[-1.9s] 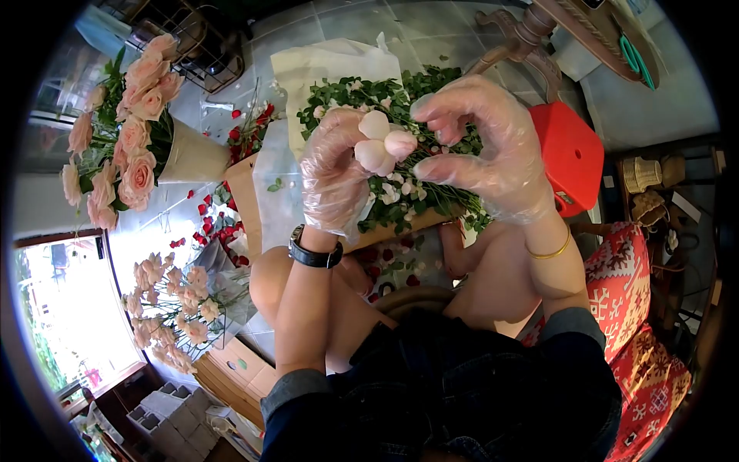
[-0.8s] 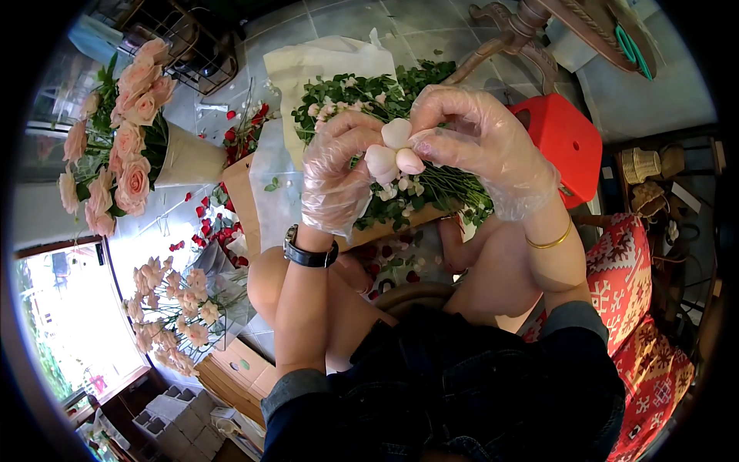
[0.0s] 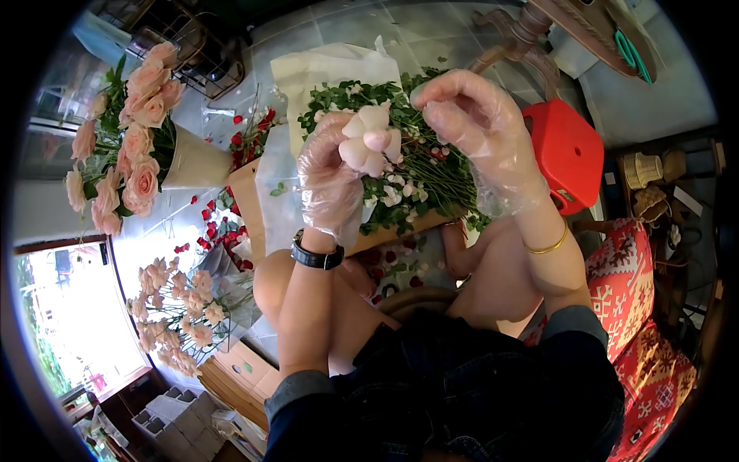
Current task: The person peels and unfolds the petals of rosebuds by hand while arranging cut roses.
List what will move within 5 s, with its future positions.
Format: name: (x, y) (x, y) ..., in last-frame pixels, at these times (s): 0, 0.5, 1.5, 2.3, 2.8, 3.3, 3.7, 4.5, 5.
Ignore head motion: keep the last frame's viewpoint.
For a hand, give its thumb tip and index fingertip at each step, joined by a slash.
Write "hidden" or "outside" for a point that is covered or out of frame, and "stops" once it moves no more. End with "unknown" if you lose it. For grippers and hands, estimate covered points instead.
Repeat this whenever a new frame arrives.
single pale pink rose on a long stem: (371, 142) (380, 142) (385, 149) (382, 152) (352, 147) (343, 152) (56, 258) (108, 386) (121, 380)
left hand: (384, 148)/(369, 132) (387, 148)/(370, 138) (393, 156)/(372, 147) (395, 160)/(367, 148) (359, 145)/(352, 135) (323, 199)/(306, 139) (242, 337)/(242, 315) (219, 298)/(186, 298) (234, 334)/(236, 336)
right hand: (432, 112)/(420, 101) (404, 160)/(406, 124) (418, 129)/(412, 108) (409, 139)/(402, 142) (409, 119)/(395, 124) (345, 173)/(332, 139) unknown

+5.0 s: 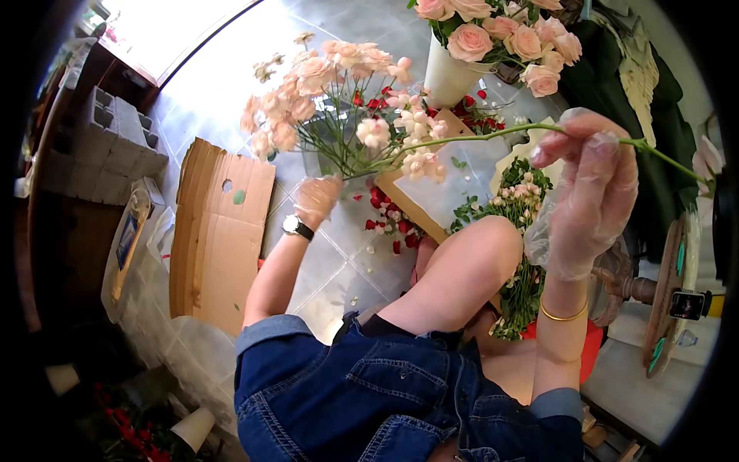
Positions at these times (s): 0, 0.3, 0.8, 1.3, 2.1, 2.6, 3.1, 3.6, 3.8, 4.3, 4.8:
single pale pink rose on a long stem: (560, 129) (568, 134) (424, 111) hidden hidden hidden hidden hidden hidden hidden hidden
clear glass vase of pale pink spray roses: (338, 131) (344, 133) (352, 127) (365, 132) stops
pink spray rose stem with three buds: hidden hidden hidden hidden hidden hidden (658, 241) (631, 250) (628, 262) (625, 244) (635, 198)
left hand: (336, 184)/(332, 186) (368, 181)/(364, 186) (401, 161)/(395, 168) (460, 206)/(450, 188) (607, 234)/(607, 229) (616, 213)/(617, 211) (636, 221)/(634, 214) (621, 246)/(620, 253) (616, 256)/(619, 257) (619, 246)/(620, 250) (637, 195)/(638, 202)
right hand: (601, 135)/(572, 118) (540, 128)/(514, 120) (408, 123)/(401, 128) (443, 134)/(444, 121) (546, 278)/(547, 274) (560, 259)/(559, 257) (654, 253)/(647, 252) (633, 274)/(646, 264) (635, 279)/(641, 270) (670, 344)/(673, 339) (632, 302)/(637, 295)

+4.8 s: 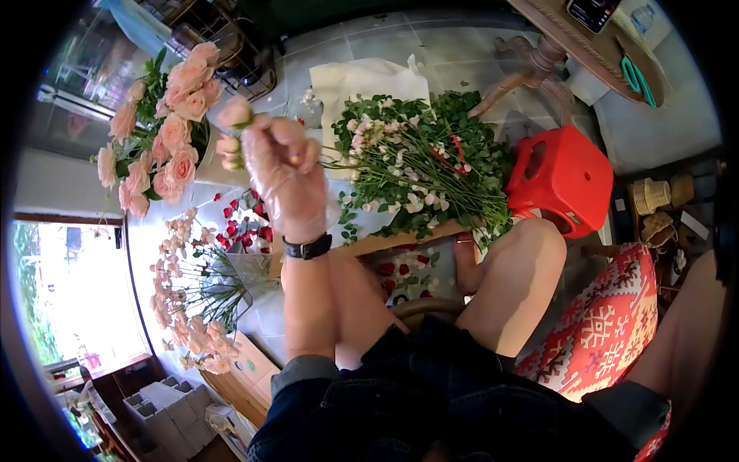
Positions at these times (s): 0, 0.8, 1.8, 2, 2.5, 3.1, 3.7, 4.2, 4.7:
pink spray rose stem with three buds: (248, 136) (340, 105) (411, 122) (411, 121) (379, 112) (366, 143) (380, 124) (383, 127) (363, 128)
left hand: (246, 131)/(265, 122) (336, 119)/(342, 98) (413, 135)/(421, 136) (413, 130)/(423, 138) (392, 117)/(396, 126) (409, 129)/(403, 133) (405, 128)/(407, 136) (403, 130)/(420, 137) (392, 127)/(393, 138)
right hand: (488, 135)/(488, 115) (611, 147)/(630, 112) (423, 136)/(432, 113) (424, 134)/(432, 119) (443, 109)/(448, 81) (411, 134)/(426, 98) (426, 130)/(431, 125) (422, 136)/(431, 129) (428, 117)/(439, 94)

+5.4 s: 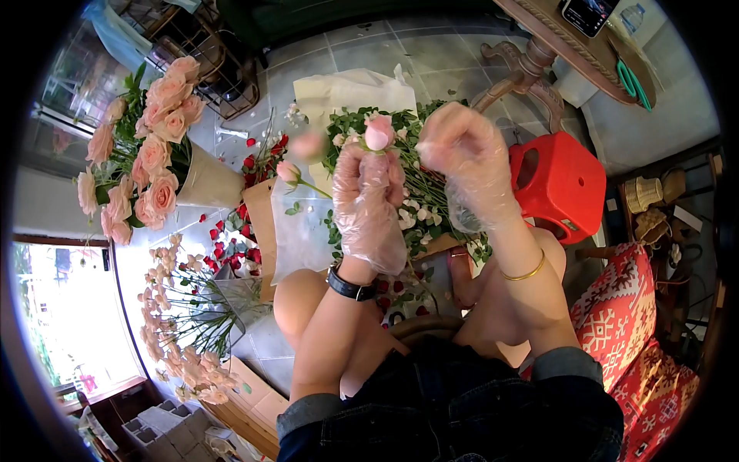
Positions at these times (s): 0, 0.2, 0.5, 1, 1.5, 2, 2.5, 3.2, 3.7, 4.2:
pink spray rose stem with three buds: (344, 162) (331, 165) (349, 208) (351, 200) (349, 202) (333, 184) (353, 196) (364, 205) (359, 194) (409, 153)
left hand: (379, 150)/(377, 160) (372, 156)/(364, 160) (397, 160)/(387, 160) (401, 164)/(391, 161) (402, 163)/(391, 161) (372, 170)/(366, 143) (388, 179)/(378, 153) (401, 179)/(403, 170) (396, 184)/(397, 158) (391, 181)/(392, 156)
right hand: (421, 174)/(430, 148) (419, 148)/(431, 109) (402, 174)/(419, 136) (416, 155)/(434, 144) (401, 173)/(412, 157) (440, 143)/(443, 125) (397, 176)/(412, 130) (434, 144)/(434, 121) (435, 149)/(445, 150) (421, 180)/(418, 148)

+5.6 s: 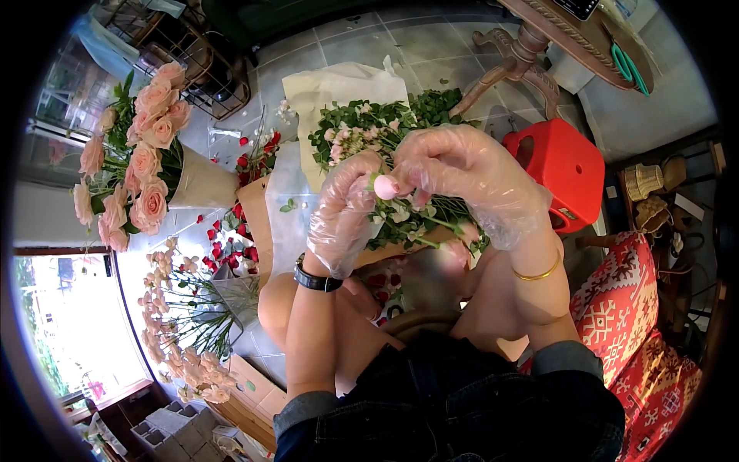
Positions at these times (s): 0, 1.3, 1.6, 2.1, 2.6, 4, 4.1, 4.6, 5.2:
pink spray rose stem with three buds: (406, 211) (392, 219) (382, 231) (386, 228) (378, 233) (381, 216) (384, 213) (393, 217) (403, 214)
left hand: (378, 187)/(386, 188) (365, 185)/(365, 180) (376, 192)/(370, 178) (385, 195)/(387, 176) (390, 193)/(400, 178) (373, 176)/(370, 172) (372, 183)/(369, 178) (380, 187)/(375, 190) (384, 198)/(379, 191)
right hand: (409, 171)/(403, 183) (416, 161)/(398, 182) (404, 168)/(398, 161) (404, 183)/(393, 163) (404, 189)/(393, 166) (380, 191)/(389, 143) (382, 181)/(393, 137) (405, 158)/(402, 143) (407, 177)/(403, 169)

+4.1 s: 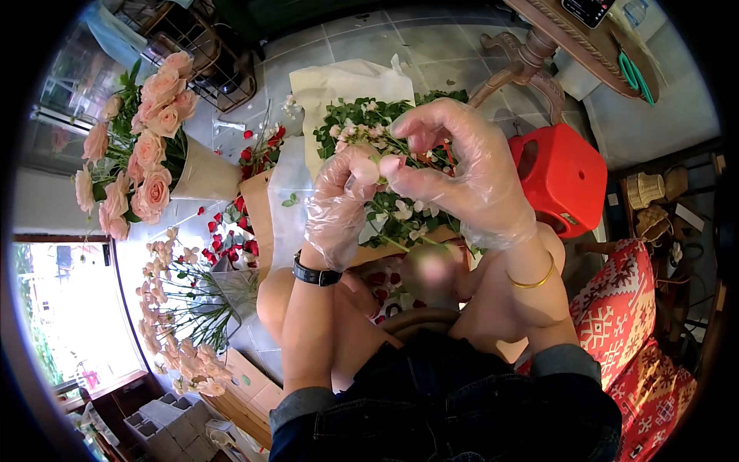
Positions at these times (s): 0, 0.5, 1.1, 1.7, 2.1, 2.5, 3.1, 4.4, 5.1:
pink spray rose stem with three buds: (393, 208) (402, 212) (411, 210) (391, 231) (382, 226) (389, 224) (398, 228) (396, 206) (395, 208)
left hand: (381, 177)/(378, 173) (390, 182)/(384, 185) (393, 193)/(387, 187) (406, 205)/(388, 199) (386, 183)/(389, 186) (390, 185)/(392, 176) (402, 182)/(403, 197) (370, 172)/(374, 147) (368, 174)/(374, 147)
right hand: (393, 175)/(405, 132) (416, 154)/(413, 139) (416, 173)/(413, 165) (412, 172)/(402, 178) (402, 203)/(403, 164) (413, 176)/(409, 153) (422, 189)/(422, 181) (398, 176)/(411, 154) (405, 183)/(413, 160)

